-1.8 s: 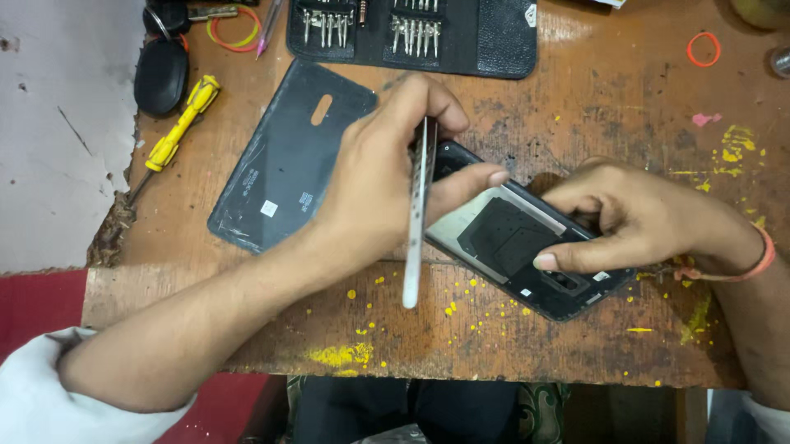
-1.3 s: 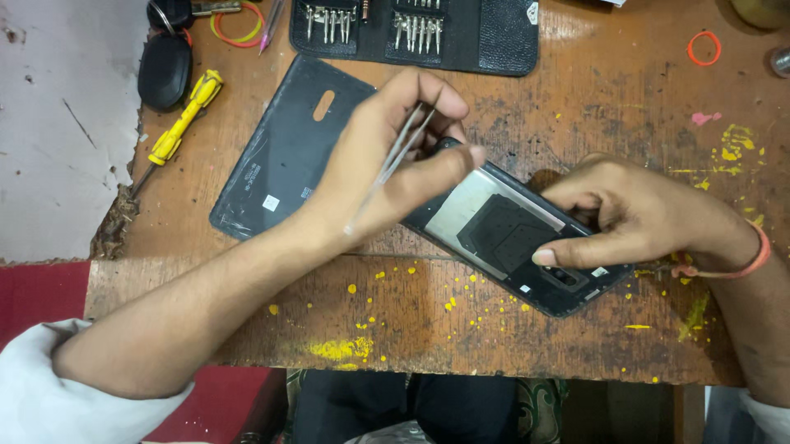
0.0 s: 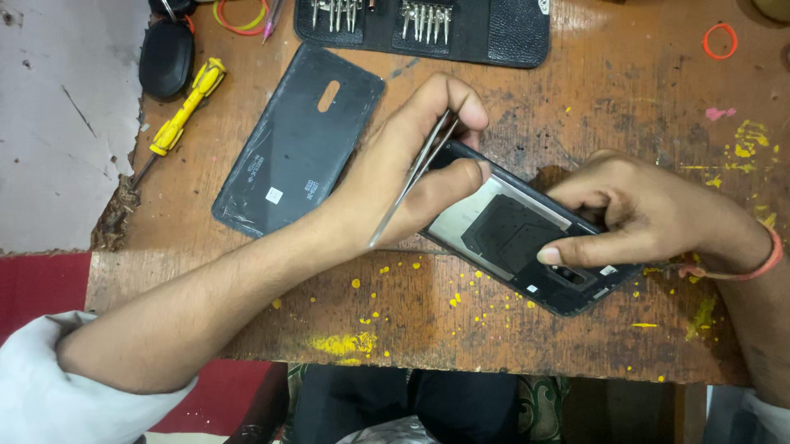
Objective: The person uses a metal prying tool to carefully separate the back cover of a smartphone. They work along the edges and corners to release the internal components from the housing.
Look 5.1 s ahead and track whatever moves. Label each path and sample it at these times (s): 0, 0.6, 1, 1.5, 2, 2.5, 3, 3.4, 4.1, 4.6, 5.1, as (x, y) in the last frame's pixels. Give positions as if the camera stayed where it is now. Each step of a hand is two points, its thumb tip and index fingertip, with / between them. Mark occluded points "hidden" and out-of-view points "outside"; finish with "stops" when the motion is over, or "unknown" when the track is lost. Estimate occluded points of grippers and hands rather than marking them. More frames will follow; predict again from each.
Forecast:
black smartphone with exposed back: (521, 231) (523, 232) (527, 213) (553, 206) (551, 245) (529, 249) (541, 241) (502, 275) (505, 274) (495, 276) (497, 275)
metal tweezers: (412, 178) (408, 169) (357, 160) (415, 197) (433, 207) (430, 233) (474, 225) (465, 222) (457, 213) (454, 213) (450, 208)
left hand: (482, 172)/(474, 126) (458, 170)/(479, 125) (437, 74)/(457, 74) (539, 181)/(533, 113) (539, 190)/(561, 126) (535, 148)/(571, 65) (564, 209)/(544, 174) (542, 214)/(531, 192) (545, 197)/(522, 180) (537, 204)/(519, 191) (530, 193)/(508, 187)
right hand: (557, 259)/(531, 245) (559, 260)/(537, 245) (573, 251)/(553, 237) (590, 190)/(565, 167) (562, 243)/(528, 203) (534, 213)/(508, 186) (548, 193)/(528, 142) (531, 226)/(507, 135) (516, 229)/(499, 152) (511, 229)/(497, 160) (513, 228)/(499, 163)

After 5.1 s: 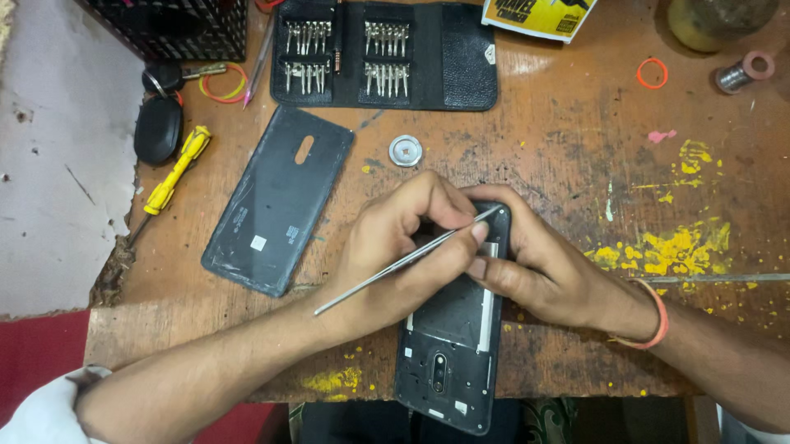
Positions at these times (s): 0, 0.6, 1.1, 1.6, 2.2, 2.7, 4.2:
black smartphone with exposed back: (454, 317) (456, 258) (469, 298) (482, 307) stops
metal tweezers: (409, 259) (405, 310) (416, 337) (477, 309) (473, 310) (486, 327) (484, 330)
left hand: (476, 242)/(458, 237) (498, 271)/(466, 246) (502, 312)/(488, 294) (522, 282)/(509, 265) (519, 289)/(506, 273) (520, 300)/(515, 283) (509, 305)/(506, 286)
right hand: (477, 267)/(463, 206) (478, 243)/(492, 205) (547, 286)/(520, 233) (563, 292)/(493, 215) (560, 282)/(489, 221) stops

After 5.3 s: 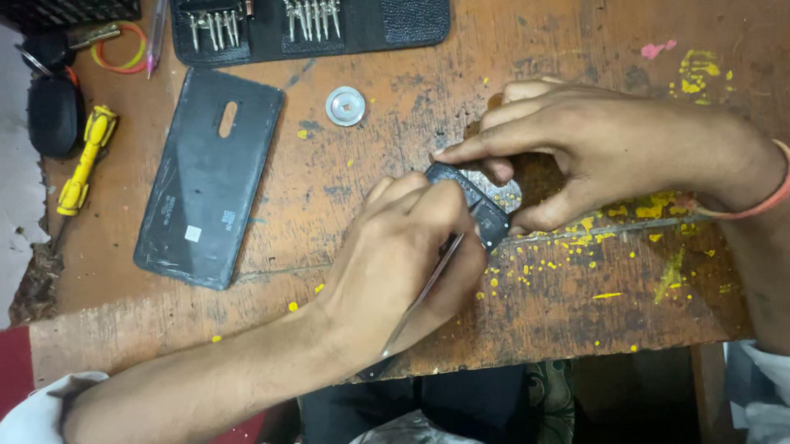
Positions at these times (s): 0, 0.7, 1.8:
metal tweezers: (425, 290) (438, 310) (445, 314)
left hand: (467, 250)/(458, 234) (475, 274)/(460, 258) (482, 278)/(468, 262)

